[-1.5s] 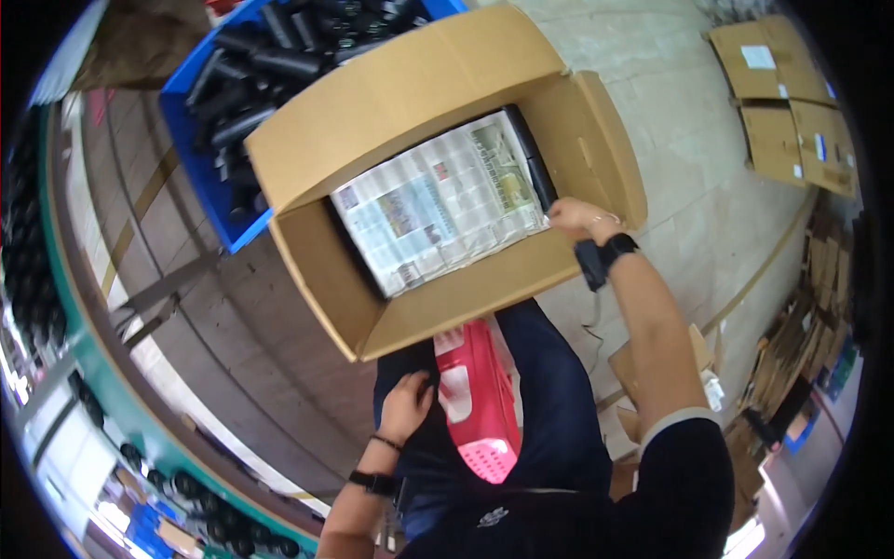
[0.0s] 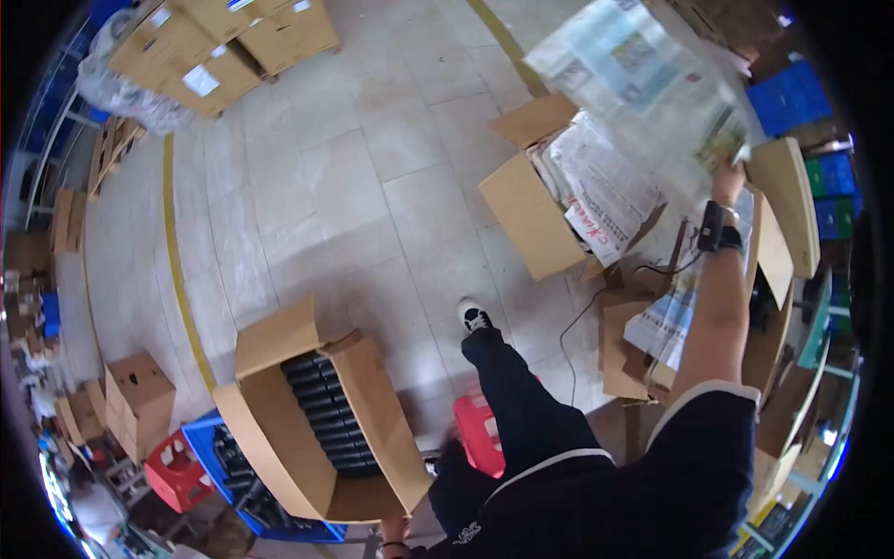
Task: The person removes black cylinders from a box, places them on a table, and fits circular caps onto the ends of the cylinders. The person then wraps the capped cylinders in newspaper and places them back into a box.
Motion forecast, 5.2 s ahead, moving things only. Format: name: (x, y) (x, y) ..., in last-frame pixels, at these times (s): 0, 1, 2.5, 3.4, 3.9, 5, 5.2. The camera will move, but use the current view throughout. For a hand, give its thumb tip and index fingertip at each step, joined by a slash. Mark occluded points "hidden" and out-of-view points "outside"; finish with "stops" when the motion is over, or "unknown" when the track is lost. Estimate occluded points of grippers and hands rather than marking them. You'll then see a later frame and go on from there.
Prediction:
newspaper sheet with blue panel: (643, 98) (611, 157) (621, 154) stops
newspaper sheet with landscape photo: hidden (644, 107) (644, 107) (644, 107) (628, 116) (655, 87) (640, 106)
left hand: (399, 511)/(401, 513) (357, 374)/(357, 376) (435, 9)/(433, 13) (604, 17)/(606, 18) (604, 4)/(607, 8) (632, 53)/(629, 62) (617, 56)/(614, 63)
right hand: (721, 148)/(724, 148) (567, 192)/(588, 186) (598, 50)/(597, 54) (617, 100)/(613, 99) (601, 126)/(593, 127) (616, 143)/(618, 151) (597, 194)/(597, 201)

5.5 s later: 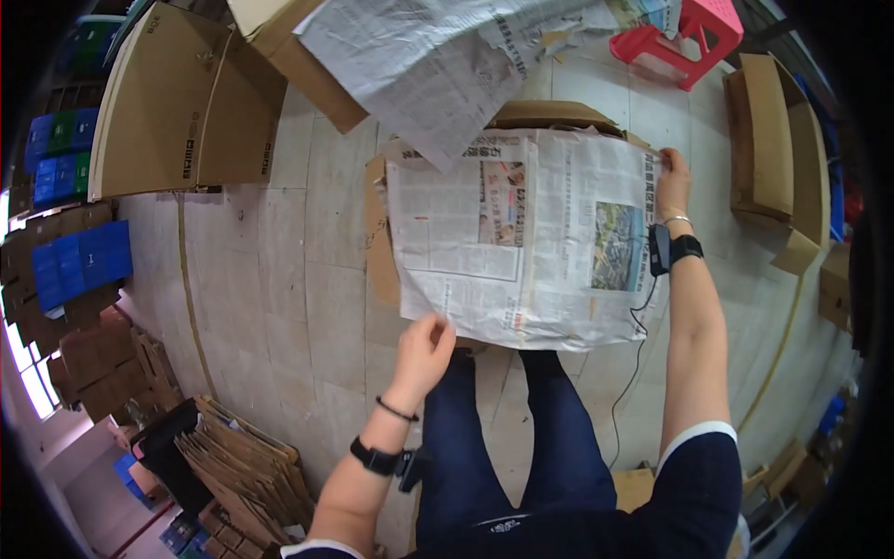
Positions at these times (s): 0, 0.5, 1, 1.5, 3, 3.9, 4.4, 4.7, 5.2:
newspaper sheet with landscape photo: (524, 238) (528, 223) (519, 212) (523, 219) (665, 252) hidden hidden hidden hidden
left hand: (452, 331)/(447, 323) (485, 251)/(477, 195) (460, 252)/(461, 201) (482, 287)/(465, 240) (734, 324)/(716, 304) (789, 70)/(773, 64) (808, 87)/(802, 85) (776, 91)/(770, 87) (742, 97)/(742, 86)
right hand: (668, 157)/(664, 150) (571, 223)/(566, 175) (558, 229)/(561, 182) (578, 291)/(569, 240) (782, 350)/(784, 335) (810, 195)/(803, 196) (801, 166)/(797, 172) (781, 168)/(775, 174) (748, 184)/(750, 199)

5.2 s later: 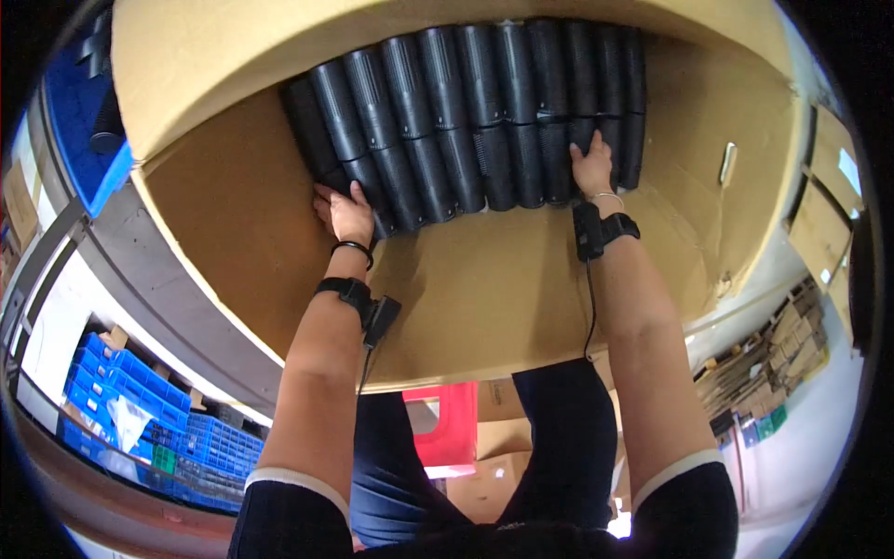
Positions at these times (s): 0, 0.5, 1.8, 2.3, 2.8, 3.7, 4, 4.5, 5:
bunch of black cylinders: (468, 170) (451, 178) (442, 185) (451, 190) (457, 194) (451, 202) (441, 205) (440, 208) (446, 203)
left hand: (358, 185)/(317, 184) (351, 199)/(315, 185) (365, 182)/(340, 181) (384, 184)/(373, 165) (398, 197)/(415, 183) (377, 201)/(405, 190) (372, 202)/(397, 192) (370, 207)/(391, 196) (376, 206)/(406, 194)
right hand: (570, 147)/(593, 131) (559, 159)/(584, 140) (524, 160)/(542, 140) (513, 182)/(506, 158) (525, 177)/(507, 161) (504, 203)/(512, 154) (484, 200)/(509, 150) (468, 210)/(497, 153) (503, 189)/(481, 164)

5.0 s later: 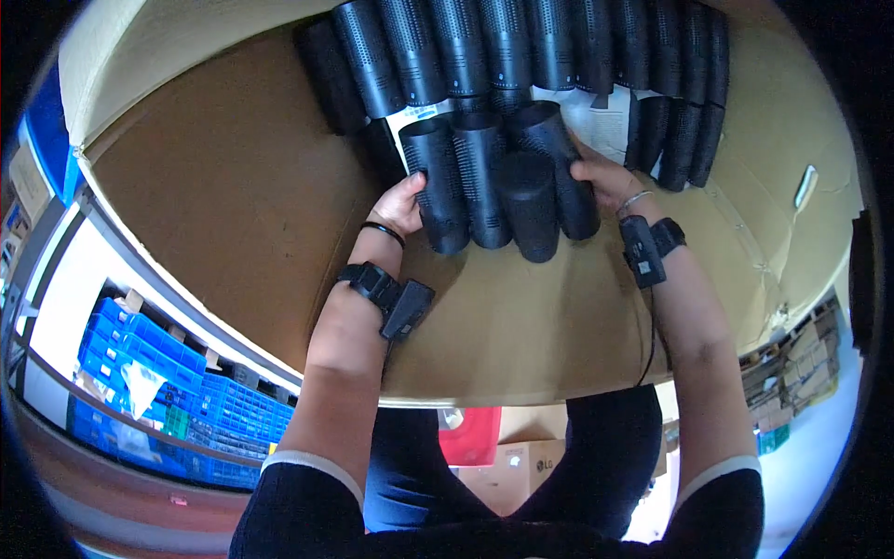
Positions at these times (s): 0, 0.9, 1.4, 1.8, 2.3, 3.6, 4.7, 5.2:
bunch of black cylinders: (499, 179) (501, 187) (494, 181) (500, 183) (503, 187) (583, 551) hidden (92, 526)
left hand: (412, 175)/(449, 162) (417, 179)/(453, 166) (411, 181)/(446, 167) (417, 180)/(452, 166) (428, 182)/(462, 169) outside unknown
right hand: (575, 172)/(541, 135) (577, 136)/(543, 156) (568, 169)/(535, 132) (573, 157)/(546, 135) (570, 150)/(547, 151) (715, 498)/(687, 493) unknown

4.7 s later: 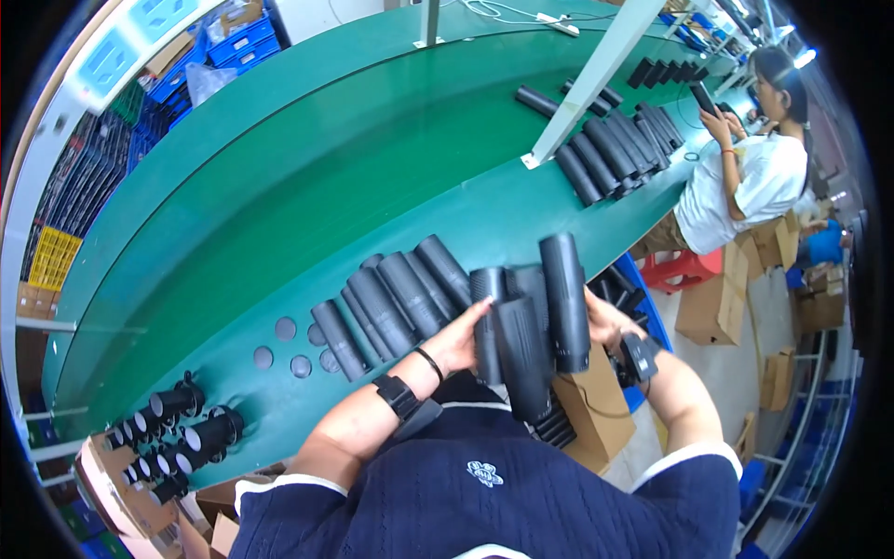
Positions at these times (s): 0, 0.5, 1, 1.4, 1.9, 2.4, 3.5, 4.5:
bunch of black cylinders: (528, 321) (495, 242) (495, 236) (481, 240) (485, 246) (493, 238) (477, 239) (477, 239)
left hand: (487, 295)/(515, 310) (453, 226)/(482, 236) (451, 215)/(479, 227) (431, 225)/(455, 235) (444, 241)/(441, 253) (475, 257)/(406, 242) (476, 218)/(437, 191) (725, 174)/(684, 194)
right hand: (578, 282)/(554, 291) (525, 203)/(505, 218) (529, 202)/(513, 218) (520, 211)/(506, 213) (533, 212)/(543, 180) (538, 208)/(549, 180) (572, 193)/(576, 166) (568, 183)/(562, 185)

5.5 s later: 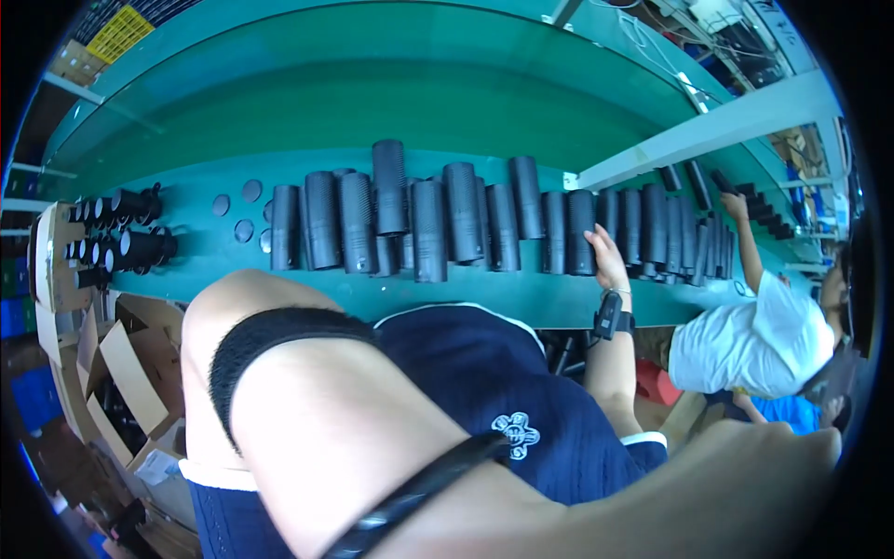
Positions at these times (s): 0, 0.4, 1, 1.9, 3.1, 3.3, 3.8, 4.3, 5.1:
black cylinder: (581, 232) (588, 227) (542, 222) (534, 205) (523, 109) stops
black cylinder: (553, 232) (553, 232) (553, 232) (553, 232) (567, 233) (566, 214) (522, 225) (494, 198) (464, 78)
left hand: (665, 423)/(640, 390) (588, 420)/(592, 398) (552, 265)/(558, 198) (521, 193)/(529, 166) (508, 187)/(517, 185) (556, 239)/(553, 187) (527, 262)/(540, 190) (446, 164)/(479, 161) (409, 172)/(370, 126)
right hand: (588, 231)/(593, 225) (593, 232)/(599, 215) (581, 242)/(582, 207) (521, 237)/(544, 172) (561, 240)/(586, 219) (552, 244)/(579, 203) (523, 240)/(544, 185) (510, 239)/(525, 188) (451, 135)/(458, 104)

